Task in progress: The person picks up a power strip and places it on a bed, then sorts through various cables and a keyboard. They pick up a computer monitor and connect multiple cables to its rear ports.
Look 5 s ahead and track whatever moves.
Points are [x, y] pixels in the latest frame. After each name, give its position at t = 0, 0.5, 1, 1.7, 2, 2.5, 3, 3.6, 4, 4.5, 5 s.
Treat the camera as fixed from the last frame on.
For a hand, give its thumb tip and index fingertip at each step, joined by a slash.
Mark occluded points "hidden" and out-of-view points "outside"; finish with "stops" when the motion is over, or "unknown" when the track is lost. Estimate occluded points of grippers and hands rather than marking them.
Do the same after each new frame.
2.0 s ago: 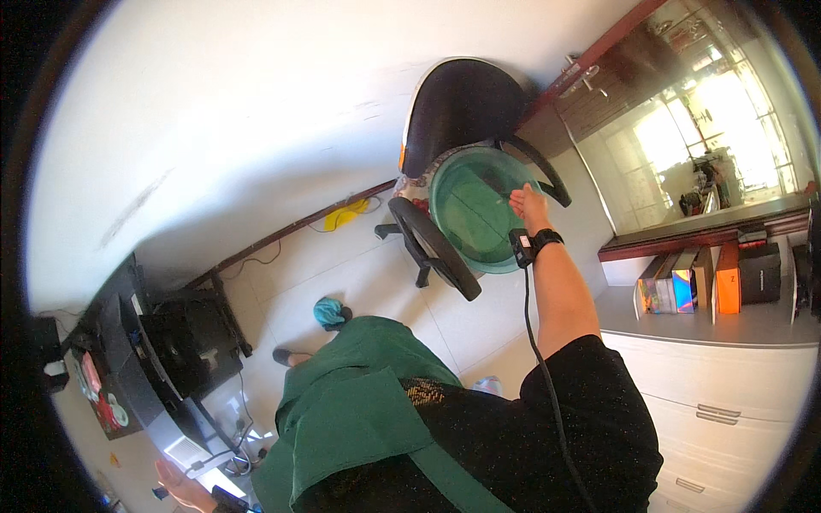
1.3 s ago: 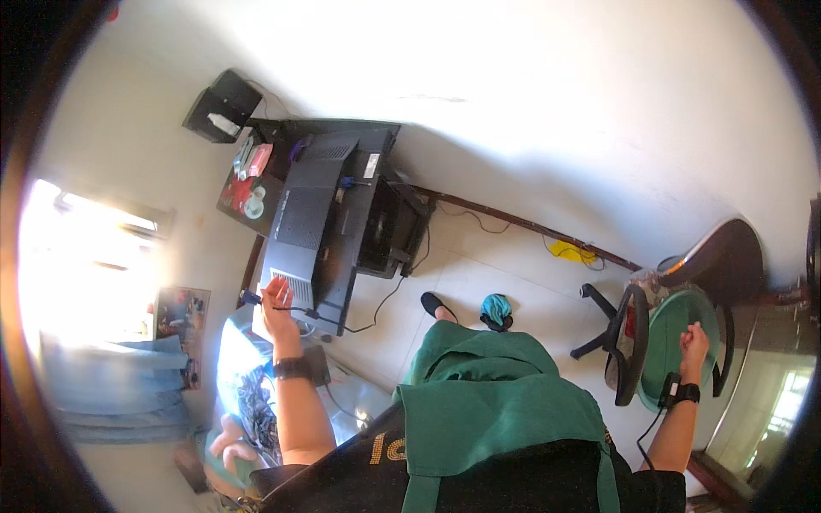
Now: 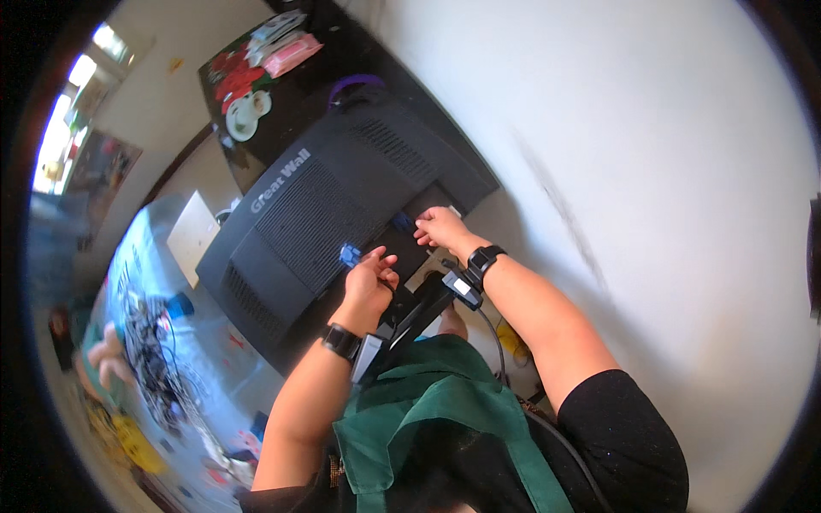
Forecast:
black VGA cable with blue connectors: [350, 256] [367, 240] [366, 238] [366, 232] [367, 232] [370, 232] [371, 232] [370, 231] [368, 232] [372, 232] [375, 232]
left hand: [374, 253]/[383, 250] [395, 239]/[395, 241] [395, 238]/[394, 240] [395, 235]/[395, 237] [397, 237]/[397, 238] [398, 238]/[395, 238] [399, 237]/[398, 238] [394, 238]/[393, 237] [395, 238]/[397, 240] [396, 236]/[390, 240] [396, 239]/[400, 238]

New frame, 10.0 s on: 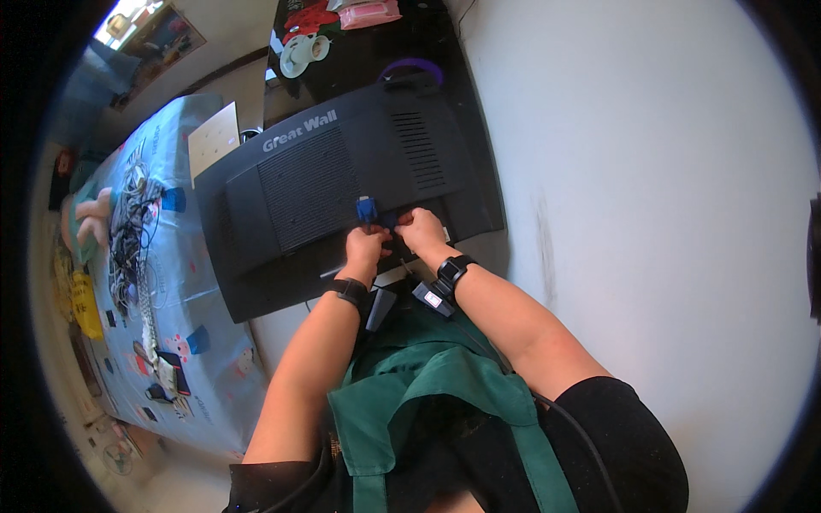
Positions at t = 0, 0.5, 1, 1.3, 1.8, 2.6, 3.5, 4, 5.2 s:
black VGA cable with blue connectors: [367, 210] [334, 195] [335, 124] [342, 128] stops
left hand: [387, 230]/[386, 231] [343, 208]/[349, 223] [338, 142]/[344, 118] [347, 145]/[339, 134] stops

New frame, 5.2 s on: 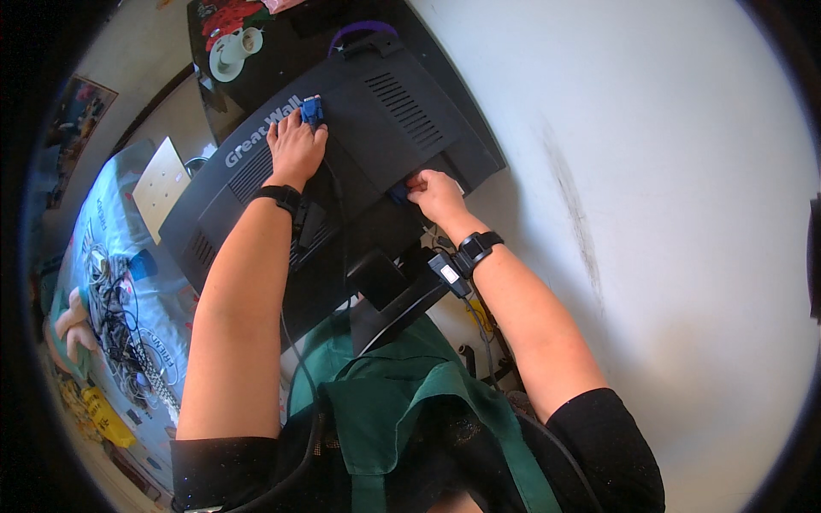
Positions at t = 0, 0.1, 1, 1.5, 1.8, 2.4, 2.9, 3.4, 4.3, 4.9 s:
black VGA cable with blue connectors: [312, 112] [312, 112] [312, 112] [313, 111] [313, 111] [315, 112] [312, 113] [314, 112] [382, 183] [393, 200]
right hand: [411, 195]/[413, 188] [413, 197]/[415, 190] [414, 198]/[418, 195] [409, 211]/[420, 208] [413, 206]/[419, 203] [410, 208]/[417, 206] [415, 206]/[417, 205] [419, 205]/[420, 203] [398, 178]/[399, 175] [423, 203]/[424, 207]

